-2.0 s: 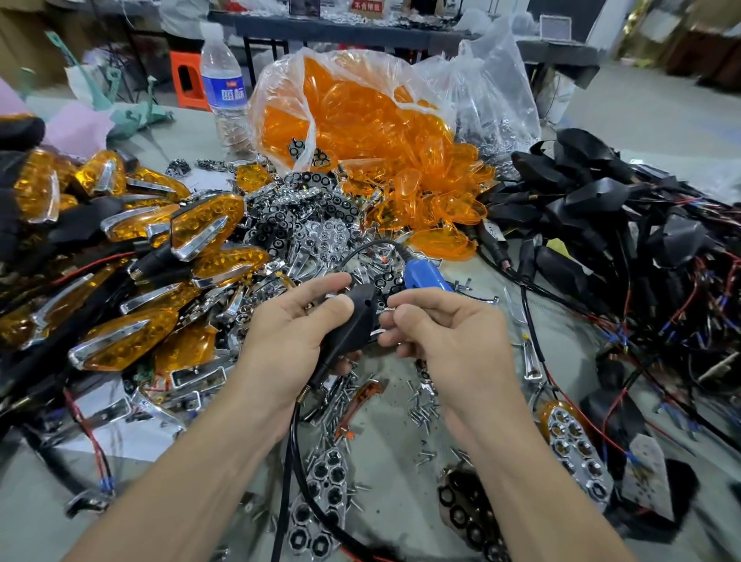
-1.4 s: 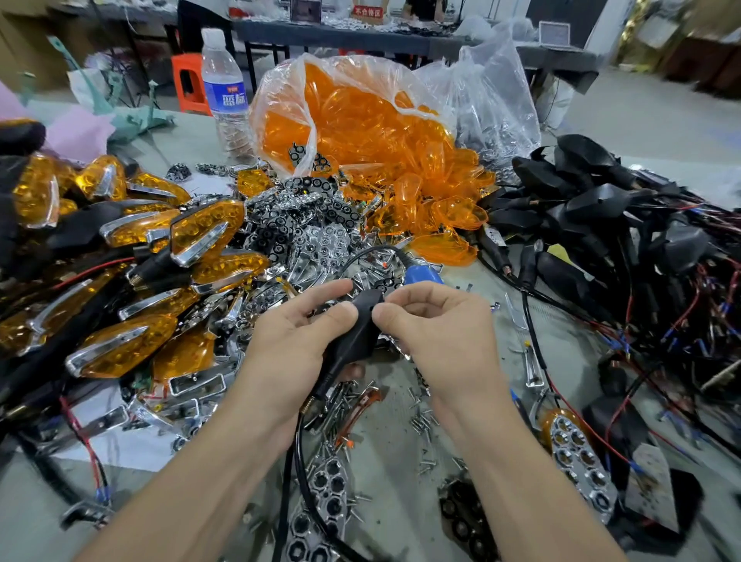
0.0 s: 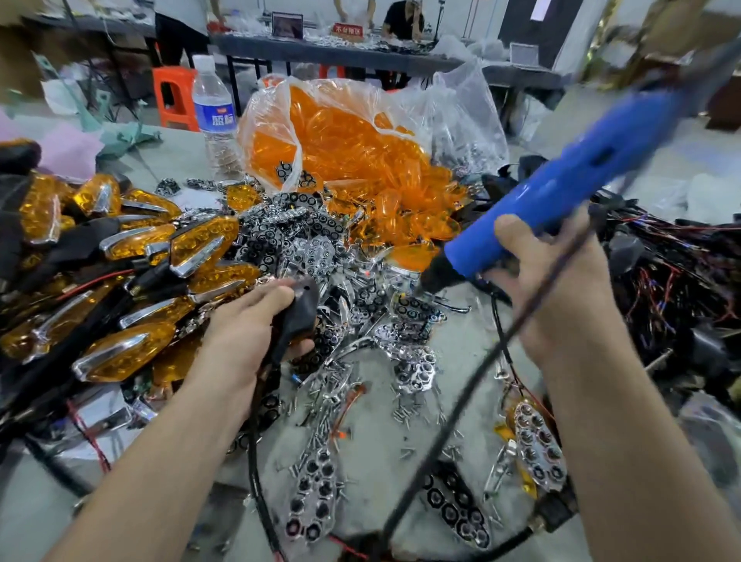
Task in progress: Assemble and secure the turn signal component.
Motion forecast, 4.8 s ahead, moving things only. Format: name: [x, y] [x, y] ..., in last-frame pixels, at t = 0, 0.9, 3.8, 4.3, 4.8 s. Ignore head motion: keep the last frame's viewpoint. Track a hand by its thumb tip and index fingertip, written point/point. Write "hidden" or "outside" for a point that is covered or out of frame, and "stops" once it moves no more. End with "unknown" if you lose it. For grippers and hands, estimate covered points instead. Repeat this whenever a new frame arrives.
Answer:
assembled amber and black turn signal: [298, 313] [308, 321] [310, 338] [312, 330] [277, 303]
blue electric screwdriver: [556, 191] [500, 279] hidden hidden [487, 294]
left hand: [291, 291]/[303, 288] [304, 299]/[305, 281] [314, 320]/[312, 295] [317, 311]/[310, 285] [268, 283]/[285, 295]
right hand: [498, 222]/[519, 190] [459, 282]/[476, 246] unknown

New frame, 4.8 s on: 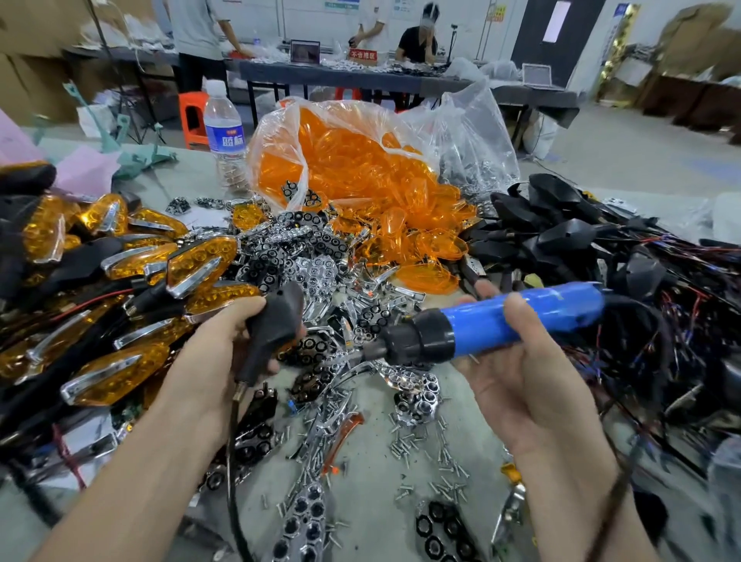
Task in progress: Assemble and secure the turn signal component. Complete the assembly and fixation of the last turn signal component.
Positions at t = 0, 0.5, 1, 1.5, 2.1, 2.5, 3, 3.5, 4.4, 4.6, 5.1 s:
assembled amber and black turn signal: [276, 324] [298, 322] [325, 314] [336, 322] [308, 261] [152, 216] [111, 267] stops
blue electric screwdriver: [492, 322] [447, 355] [401, 358] stops
left hand: [265, 305]/[283, 317] [287, 308]/[328, 317] [329, 329]/[335, 303] [313, 312]/[317, 302] [312, 283]/[328, 293] [163, 253]/[132, 224] [254, 259]/[265, 215] [325, 302]/[301, 253] [282, 312]/[312, 298] [289, 300]/[312, 285] [314, 297]/[326, 281]
right hand: [488, 294]/[477, 285] [416, 323]/[444, 337] [349, 328]/[353, 327] [315, 359]/[308, 334] [313, 298]/[287, 317] [100, 296]/[114, 313] [306, 268]/[284, 271] [338, 283]/[321, 242] [422, 282]/[415, 271] [415, 281]/[404, 263] [392, 259]/[384, 249]

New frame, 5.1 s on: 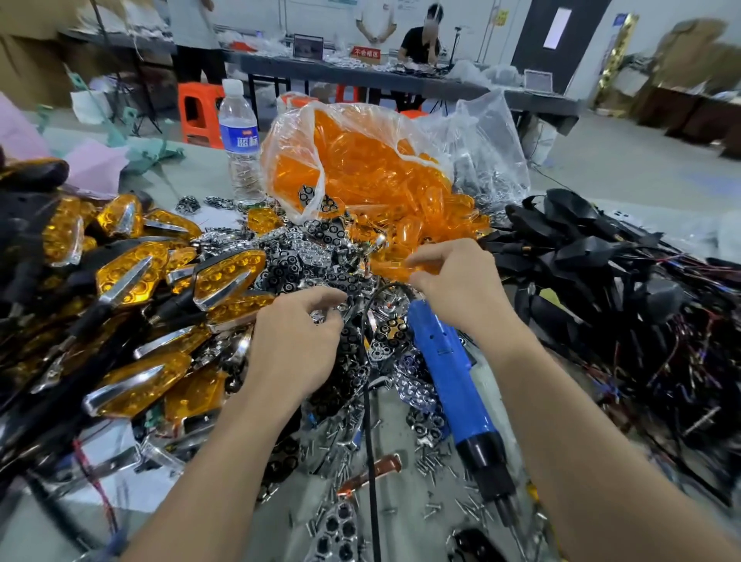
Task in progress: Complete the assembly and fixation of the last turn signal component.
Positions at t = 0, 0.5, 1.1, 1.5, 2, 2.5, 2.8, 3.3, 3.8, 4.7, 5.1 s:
amber lens cover: [394, 270] [328, 306] [351, 337] [347, 348] [349, 379] [341, 369] [371, 370] [359, 355] [362, 350] [360, 337] [358, 331]
chrome trim strip: hidden hidden hidden hidden hidden [417, 396] [416, 338] [381, 352] [377, 344] stops
left hand: [335, 308]/[348, 292] [336, 287]/[333, 277] [342, 327]/[367, 308] [341, 327]/[361, 317] [375, 360]/[368, 338] [355, 344]/[361, 347] [361, 354]/[377, 351] [358, 347]/[368, 341] [359, 344]/[374, 341] [364, 337]/[366, 324] [363, 326]/[370, 315]
right hand: [414, 271]/[405, 261] [388, 308]/[371, 293] [437, 357]/[405, 342] [429, 353]/[406, 336] [395, 413]/[371, 417] [417, 394]/[398, 394] [420, 348]/[413, 321] [380, 364]/[368, 330] [376, 360]/[376, 331] [380, 354]/[375, 337] [373, 362]/[372, 357]

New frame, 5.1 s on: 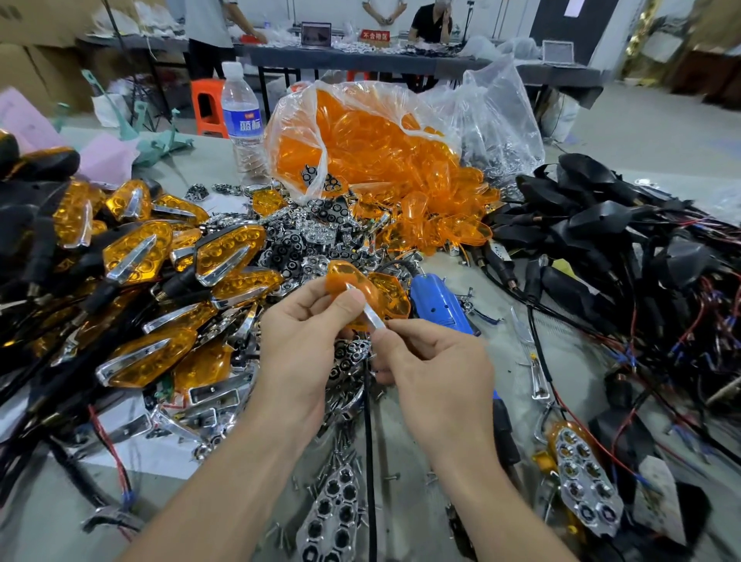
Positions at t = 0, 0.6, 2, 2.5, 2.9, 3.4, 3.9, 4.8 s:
amber lens cover: [353, 295] [360, 307] [393, 407] stops
black housing with LED board and wires: [571, 292] [571, 292] [571, 292] [571, 292] [559, 278] [498, 239] [376, 243] [340, 309]
left hand: [361, 295]/[367, 282] [365, 302]/[364, 297] [363, 308]/[343, 241] [350, 327]/[355, 304] [532, 286]/[502, 238] [502, 230]/[517, 242] [342, 228]/[381, 214] [341, 319]/[347, 279]
right hand: [373, 331]/[370, 324] [380, 327]/[361, 325] [466, 321]/[441, 317] [423, 330]/[396, 313] [571, 297]/[565, 274] [504, 265]/[491, 245] [399, 270]/[404, 301] [347, 322]/[349, 321]

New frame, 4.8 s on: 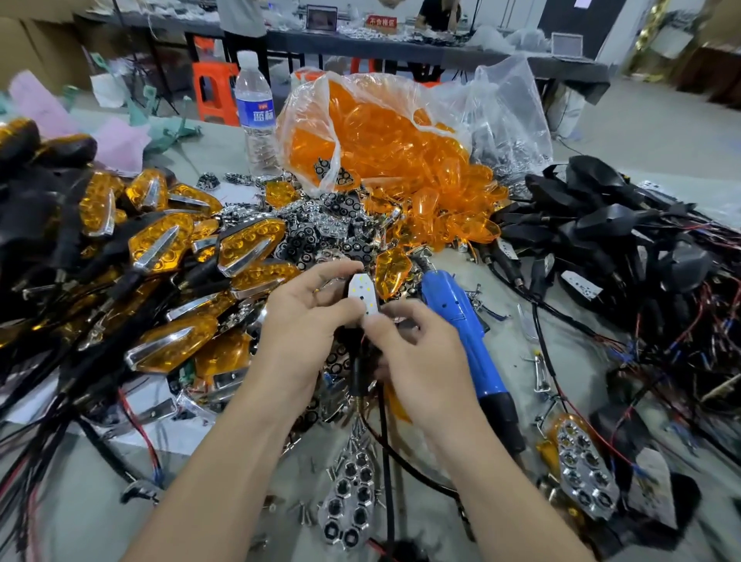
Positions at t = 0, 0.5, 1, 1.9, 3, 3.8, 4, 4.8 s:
black housing with LED board and wires: [360, 304] [348, 311] [312, 305] [335, 321] [330, 340] [337, 358] [340, 360] [353, 351]
chrome multi-hole reflector: hidden hidden hidden [353, 294] [334, 312] [347, 338] [349, 339] [351, 327]
left hand: [357, 313]/[364, 274] [351, 291]/[369, 295] [311, 290]/[316, 272] [341, 300]/[345, 276] [323, 288]/[331, 283] [353, 307]/[357, 306] [353, 309]/[367, 310] [352, 311]/[357, 288]
right hand: [366, 317]/[366, 315] [358, 311]/[357, 318] [379, 283]/[367, 287] [368, 310]/[362, 312] [340, 330]/[342, 335] [356, 349]/[369, 362] [358, 346]/[373, 364] [361, 328]/[378, 330]

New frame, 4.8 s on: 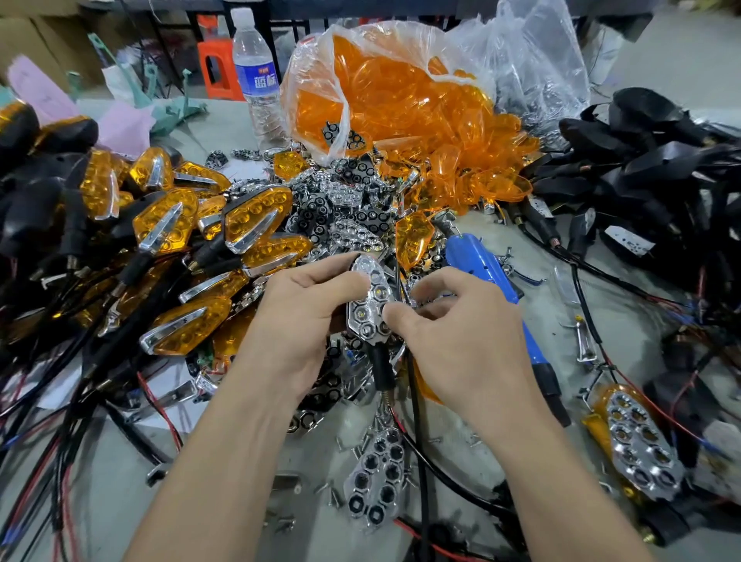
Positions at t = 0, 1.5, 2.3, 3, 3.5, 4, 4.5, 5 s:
amber lens cover: [424, 385] [424, 385] [431, 294] [383, 282] [396, 278] [396, 279] [414, 282] [395, 293]
chrome trim strip: hidden hidden hidden [400, 284] [411, 280] [413, 285] [394, 293] [381, 301]
black housing with LED board and wires: [373, 324] [387, 314] [388, 316] [357, 285] [379, 282] [406, 281] [437, 280] [422, 286]
chrome multi-hole reflector: [370, 299] [380, 281] [382, 295] [353, 264] hidden hidden hidden hidden
left hand: [371, 282]/[375, 257] [379, 297]/[396, 257] [377, 301]/[384, 259] [368, 290]/[364, 253] [378, 291]/[387, 245] [398, 282]/[386, 242] [385, 259]/[398, 239] [366, 263]/[389, 255]
right hand: [382, 300]/[400, 301] [370, 302]/[382, 282] [425, 286]/[433, 264] [369, 323]/[386, 242] [382, 308]/[402, 238] [384, 311]/[389, 248] [384, 313]/[390, 254] [370, 318]/[387, 252]

